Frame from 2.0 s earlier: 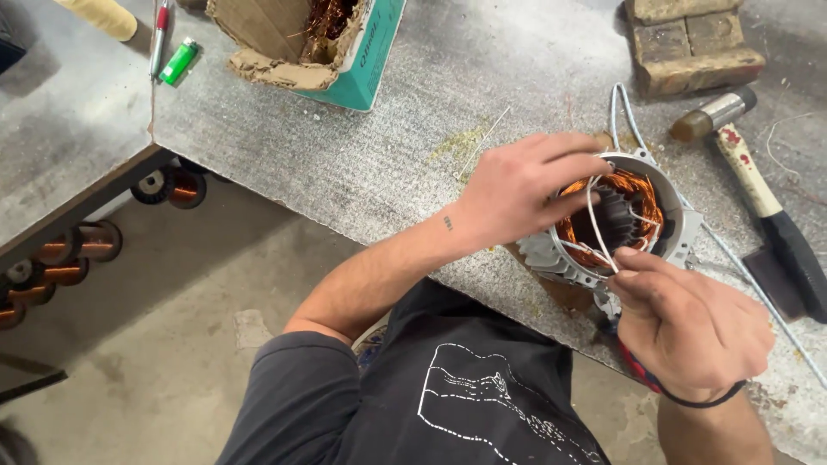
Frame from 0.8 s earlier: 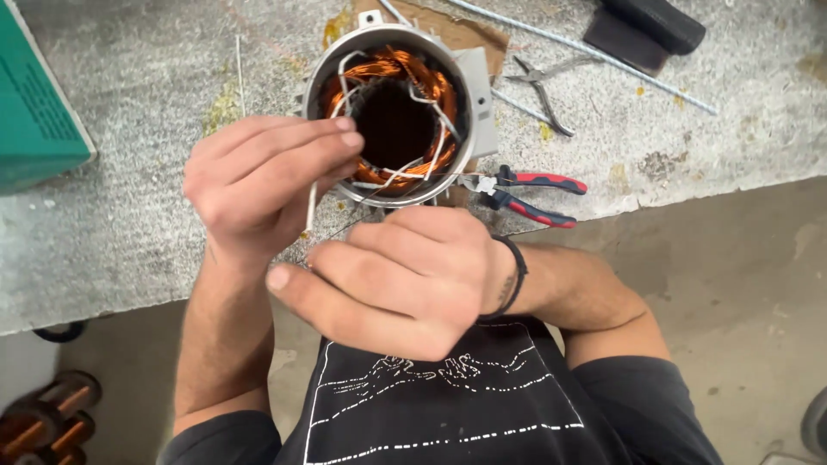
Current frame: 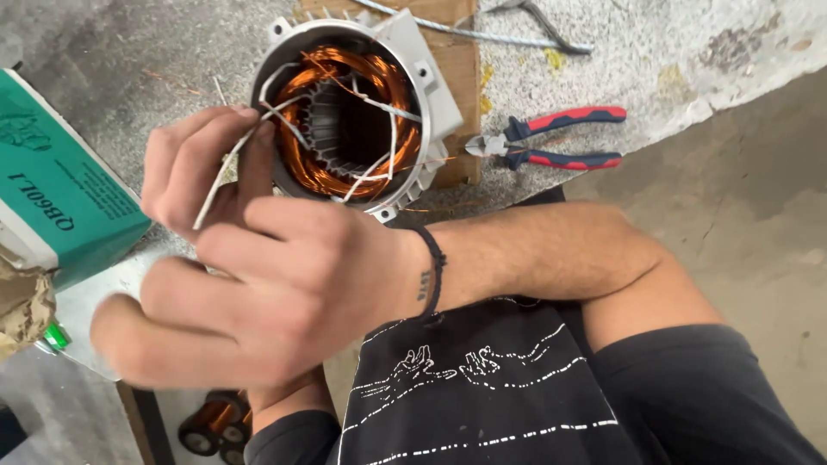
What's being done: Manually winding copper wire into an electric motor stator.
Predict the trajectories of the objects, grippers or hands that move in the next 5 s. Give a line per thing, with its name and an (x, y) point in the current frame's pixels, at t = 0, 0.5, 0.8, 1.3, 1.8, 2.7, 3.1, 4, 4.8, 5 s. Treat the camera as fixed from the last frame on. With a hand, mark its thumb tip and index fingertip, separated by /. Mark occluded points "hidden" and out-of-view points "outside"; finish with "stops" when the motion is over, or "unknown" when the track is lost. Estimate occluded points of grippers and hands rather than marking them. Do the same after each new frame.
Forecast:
white-sleeved copper lead wire: (220, 178) (254, 189) (256, 194) (296, 116) (302, 195) (242, 119) (236, 79) (224, 113) (256, 137) (276, 193)
left hand: (266, 117)/(243, 116) (279, 127)/(269, 117) (266, 129)/(281, 119) (251, 140)/(274, 127) (251, 139)/(265, 137) (251, 188)/(264, 170) (236, 147)/(236, 137) (239, 165)/(249, 149) (297, 198)/(306, 177) (248, 184)/(252, 171)
right hand: (212, 291)/(172, 310) (220, 308)/(229, 323) (226, 295)/(243, 304) (318, 338)/(313, 337) (460, 268)/(459, 268) (452, 209)/(463, 201) (450, 214)/(454, 208) (451, 213)/(448, 208) (365, 203)/(356, 189) (374, 203)/(361, 190)

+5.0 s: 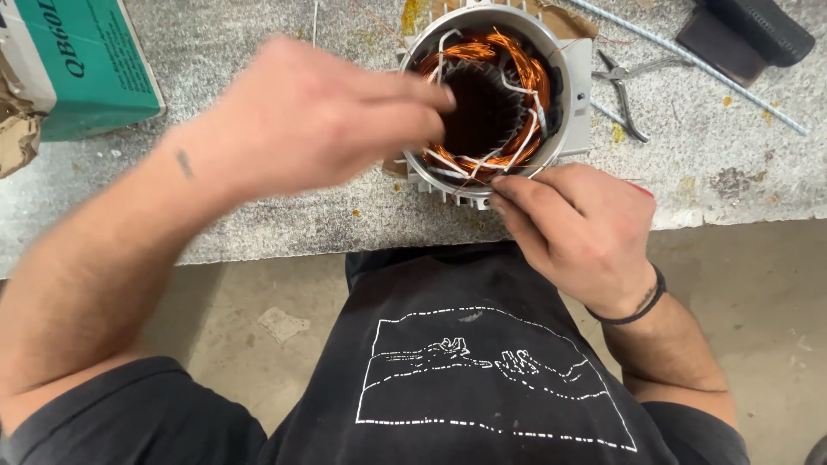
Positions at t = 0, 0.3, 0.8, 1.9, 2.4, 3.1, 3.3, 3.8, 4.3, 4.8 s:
motor stator with copper windings: (483, 103) (483, 103) (484, 95) (489, 112) (485, 120) (481, 116) (482, 112) (481, 108) (479, 101) (481, 100)
white-sleeved copper lead wire: (437, 158) (425, 140) (435, 140) (433, 131) (430, 102) (428, 98) (428, 96) (428, 90) (468, 169) (474, 167)
left hand: (410, 136)/(425, 126) (405, 109)/(412, 93) (417, 123)/(407, 102) (393, 206)/(433, 134) (405, 211)/(456, 142) (399, 199)/(445, 150) (404, 201)/(446, 150) (401, 212)/(445, 144) (419, 155)/(416, 155) (434, 157)/(426, 152)
right hand: (497, 199)/(504, 186) (497, 199)/(502, 186) (496, 200)/(498, 179) (563, 191)/(538, 167) (563, 205)/(529, 180) (564, 198)/(537, 167) (551, 191)/(523, 168) (537, 188)/(512, 165) (537, 173)/(523, 157) (533, 179)/(517, 161)

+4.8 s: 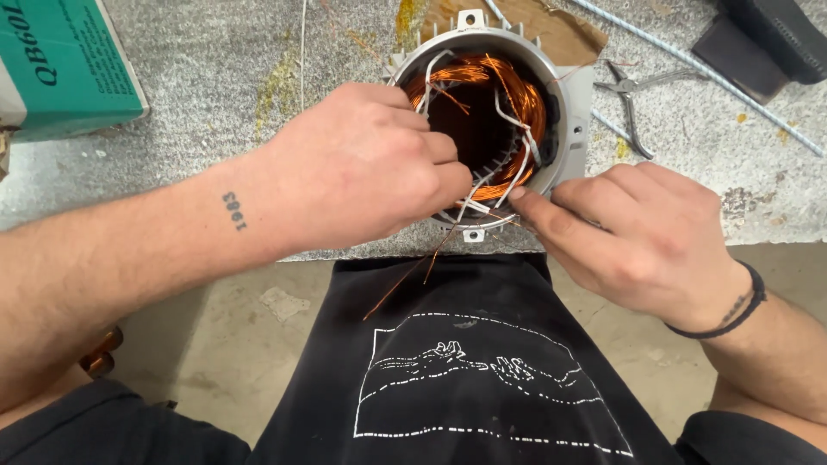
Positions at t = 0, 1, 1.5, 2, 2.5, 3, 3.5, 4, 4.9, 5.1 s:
motor stator with copper windings: (476, 127) (484, 132) (501, 140) (495, 139) (482, 139) (489, 149) (488, 152) (483, 145) (459, 154) (451, 151)
white-sleeved copper lead wire: (473, 204) (481, 206) (445, 187) (441, 184) (456, 206) (465, 216) (462, 216) (465, 216) (463, 231) (455, 230)
left hand: (428, 196)/(419, 189) (435, 201)/(441, 195) (399, 205)/(437, 179) (394, 211)/(446, 185) (413, 233)/(441, 209) (402, 233)/(452, 210) (399, 229)/(450, 208) (411, 219)/(442, 202) (402, 265)/(448, 224) (401, 272)/(436, 220)
right hand: (538, 213)/(521, 198) (531, 229)/(523, 213) (549, 238)/(531, 214) (555, 234)/(529, 208) (545, 234)/(521, 211) (540, 240)/(529, 224) (533, 244)/(518, 223) (518, 244)/(503, 215) (507, 264)/(500, 231) (531, 262)/(501, 231)

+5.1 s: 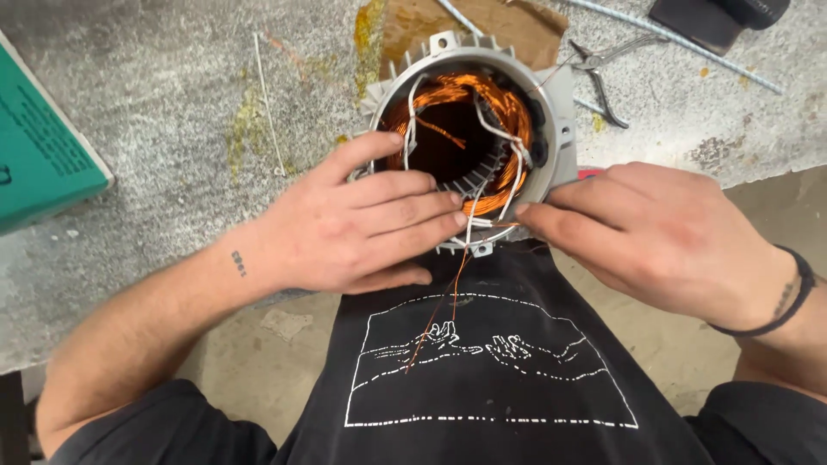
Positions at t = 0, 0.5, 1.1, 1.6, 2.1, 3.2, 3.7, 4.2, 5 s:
white-sleeved copper lead wire: (478, 222) (476, 211) (483, 207) (482, 201) (476, 201) (467, 205) (455, 193) (482, 172) (457, 185)
left hand: (428, 271)/(460, 215) (452, 243)/(457, 208) (473, 210)/(474, 202) (474, 200)/(474, 188) (476, 202)/(477, 186) (464, 193)/(464, 181) (460, 188)/(460, 168) (460, 190)/(474, 174) (455, 187)/(458, 171)
right hand: (558, 242)/(526, 216) (533, 208)/(534, 193) (527, 194)/(530, 187) (530, 190)/(522, 187) (504, 187)/(512, 191) (486, 225)/(484, 209) (484, 219)/(481, 190) (526, 243)/(529, 248) (462, 196)/(470, 188)

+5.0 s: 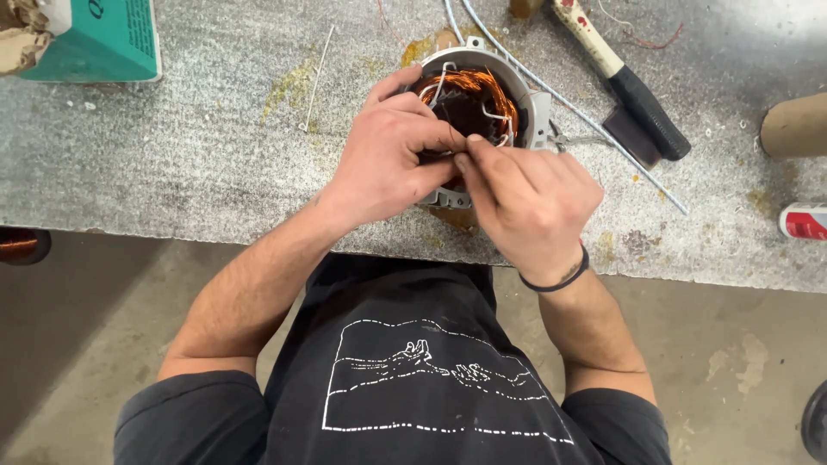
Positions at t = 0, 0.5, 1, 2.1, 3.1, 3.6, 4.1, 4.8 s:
red and blue handled cutting pliers: (531, 240) (531, 240) (531, 240) (531, 240) (694, 230) (561, 155) (552, 158) (542, 155)
right hand: (463, 155)/(473, 141) (467, 157)/(477, 149) (473, 157)/(483, 146) (498, 135)/(509, 123) (602, 238)/(624, 192) (579, 148)/(584, 100) (568, 141)/(575, 91) (565, 142)/(573, 96)

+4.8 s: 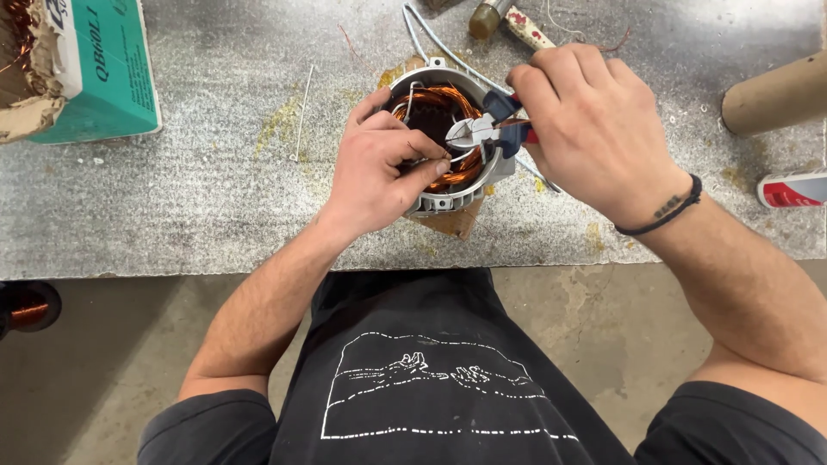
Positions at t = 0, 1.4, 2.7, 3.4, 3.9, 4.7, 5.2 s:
red and blue handled cutting pliers: (499, 128) (503, 131) (529, 139) (771, 176) (599, 176) (581, 160) (564, 144)
white-sleeved copper lead wire: (445, 160) (446, 163) (446, 164) (450, 166) (458, 168) (463, 168) (467, 169)
left hand: (444, 166)/(439, 163) (443, 168)/(439, 165) (442, 169)/(439, 168) (443, 172)/(441, 170) (452, 175)/(451, 170) (458, 176)/(459, 169) (459, 177)/(460, 171)
right hand: (529, 126)/(526, 81) (534, 118)/(534, 100) (553, 123)/(549, 102) (747, 164)/(744, 158) (586, 192)/(608, 166) (474, 171)/(477, 150) (495, 186)/(505, 176)

